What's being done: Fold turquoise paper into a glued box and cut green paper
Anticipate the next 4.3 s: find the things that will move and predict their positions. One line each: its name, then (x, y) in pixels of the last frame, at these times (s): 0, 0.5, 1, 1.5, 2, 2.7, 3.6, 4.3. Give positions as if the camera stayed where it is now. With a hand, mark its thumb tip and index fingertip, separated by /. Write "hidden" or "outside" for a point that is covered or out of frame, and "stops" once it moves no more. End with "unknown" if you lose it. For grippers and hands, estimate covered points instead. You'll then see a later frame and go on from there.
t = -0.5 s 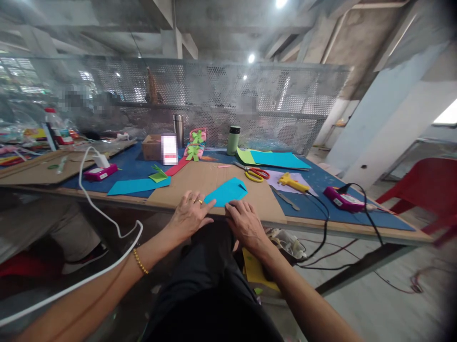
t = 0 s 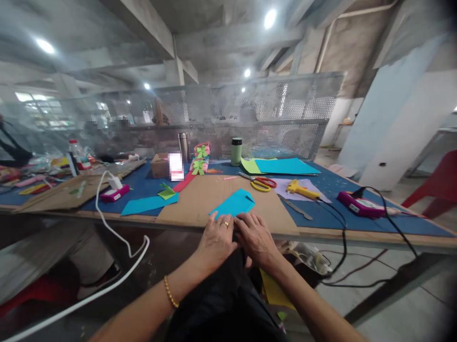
left hand: (239, 243)/(235, 220) (238, 233)/(235, 218) (237, 229)/(236, 218) (229, 236)/(233, 218) (223, 227)/(223, 215) (223, 220)/(216, 217) (223, 220)/(218, 217) (217, 218)/(216, 216)
right hand: (237, 230)/(231, 222) (237, 229)/(231, 219) (239, 230)/(233, 225) (245, 228)/(241, 227) (225, 228)/(227, 227) (230, 225)/(229, 226) stops

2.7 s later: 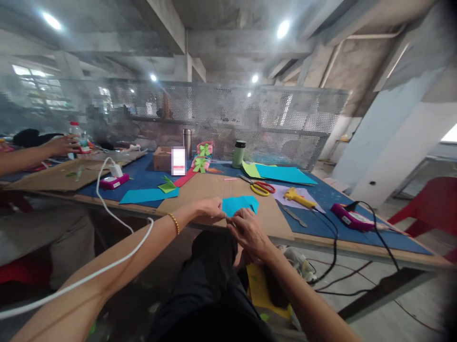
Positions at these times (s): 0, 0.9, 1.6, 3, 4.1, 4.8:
left hand: (223, 218)/(216, 214) (223, 218)/(217, 214) (216, 215)/(215, 213) (233, 227)/(226, 220) (227, 236)/(230, 214) (226, 237)/(226, 213)
right hand: (229, 223)/(228, 224) (229, 223)/(229, 227) (229, 221)/(228, 224) (243, 222)/(239, 224) (240, 233)/(245, 217) (238, 238)/(245, 223)

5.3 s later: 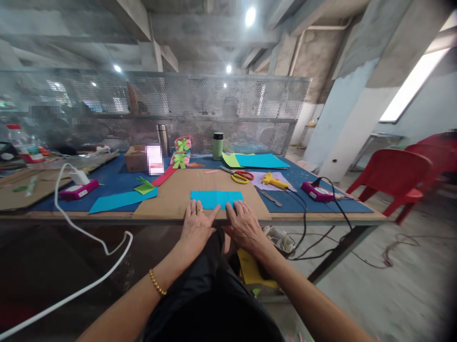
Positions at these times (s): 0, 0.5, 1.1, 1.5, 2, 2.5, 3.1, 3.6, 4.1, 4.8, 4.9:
creased turquoise paper sheet: (217, 199) (217, 199) (216, 200) (217, 199) (217, 198) (214, 198) (227, 198) (215, 191) (212, 191) (224, 188) (224, 189)
left hand: (213, 228)/(219, 205) (216, 226)/(221, 204) (209, 224)/(210, 204) (212, 222)/(222, 205) (205, 222)/(205, 204) (206, 223)/(206, 201) (212, 216)/(204, 195) (215, 186)/(213, 196) (216, 194)/(215, 196) (213, 197)/(207, 206) (212, 197)/(206, 206)
right hand: (224, 226)/(226, 206) (225, 225)/(228, 207) (224, 224)/(223, 205) (222, 224)/(227, 210) (224, 224)/(230, 214) (223, 194)/(227, 193) (231, 186)/(235, 190) (222, 186)/(227, 188) (222, 188)/(229, 193) (242, 173)/(246, 177) (242, 173)/(246, 178)

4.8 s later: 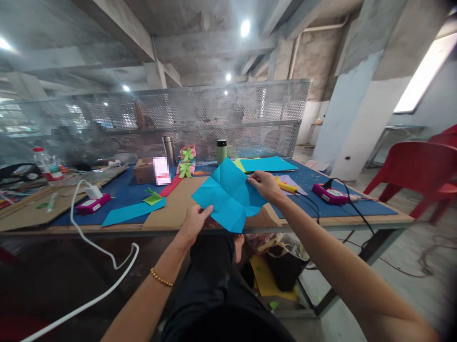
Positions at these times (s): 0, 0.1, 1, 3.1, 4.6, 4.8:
creased turquoise paper sheet: (229, 196) (229, 197) (231, 197) (216, 211) (220, 216) (220, 217)
left hand: (219, 205)/(213, 215) (218, 206)/(213, 215) (209, 205)/(208, 207) (198, 203)/(193, 189) (203, 196)/(205, 200) (205, 202)/(207, 200)
right hand: (247, 180)/(250, 183) (247, 180)/(251, 184) (245, 182)/(250, 186) (239, 198)/(240, 191) (214, 220)/(205, 214) (216, 219)/(206, 215)

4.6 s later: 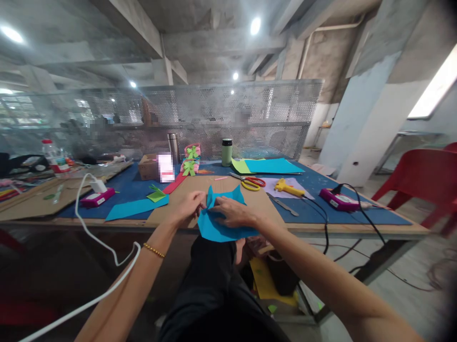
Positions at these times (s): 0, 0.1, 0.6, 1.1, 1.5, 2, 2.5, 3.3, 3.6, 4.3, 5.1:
yellow hot glue gun: (288, 188) (288, 188) (288, 188) (288, 188) (288, 188) (283, 186) (283, 180) (237, 183) (234, 183) (227, 184) (225, 183)
left hand: (207, 195)/(208, 199) (209, 202)/(211, 200) (213, 208)/(212, 210) (218, 204)/(215, 206) (216, 200)/(214, 196) (217, 199)/(221, 196) (216, 197)/(219, 198) (213, 199)/(216, 195) stops
right hand: (217, 220)/(208, 214) (219, 220)/(209, 215) (229, 216)/(221, 216) (284, 201)/(278, 200) (297, 191)/(291, 191) (284, 190)/(287, 188) (277, 181)/(284, 188) (234, 180)/(237, 195) unknown

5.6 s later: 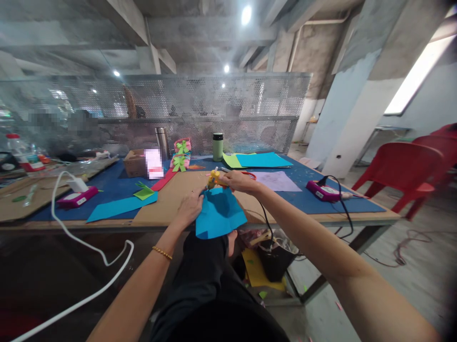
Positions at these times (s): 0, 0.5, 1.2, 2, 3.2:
yellow hot glue gun: (215, 178) (215, 177) (215, 177) (215, 178) (239, 169)
right hand: (218, 179)/(225, 189) (217, 178)/(225, 189) (217, 178)/(224, 190) (218, 179)/(225, 189) (242, 164)/(243, 179)

